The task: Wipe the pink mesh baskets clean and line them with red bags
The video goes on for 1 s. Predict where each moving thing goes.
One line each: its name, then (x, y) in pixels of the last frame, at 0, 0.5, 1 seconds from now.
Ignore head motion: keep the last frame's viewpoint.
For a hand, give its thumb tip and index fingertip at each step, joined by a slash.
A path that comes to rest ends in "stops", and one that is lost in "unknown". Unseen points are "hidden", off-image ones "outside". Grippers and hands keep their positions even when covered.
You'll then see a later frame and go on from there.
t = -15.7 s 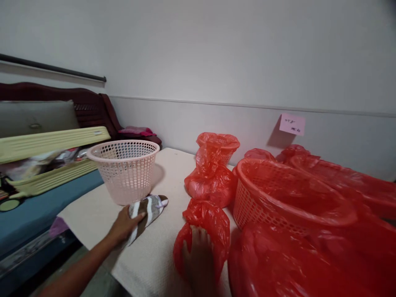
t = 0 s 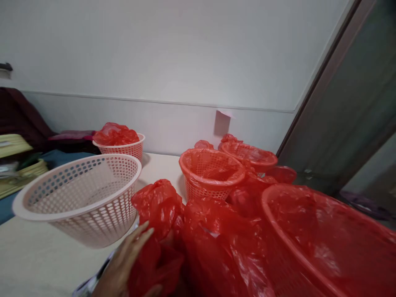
red plastic liner bag: (155, 266) (143, 265) (151, 265)
left hand: (155, 272)/(156, 232) (158, 238)/(165, 219) (152, 263)/(165, 232)

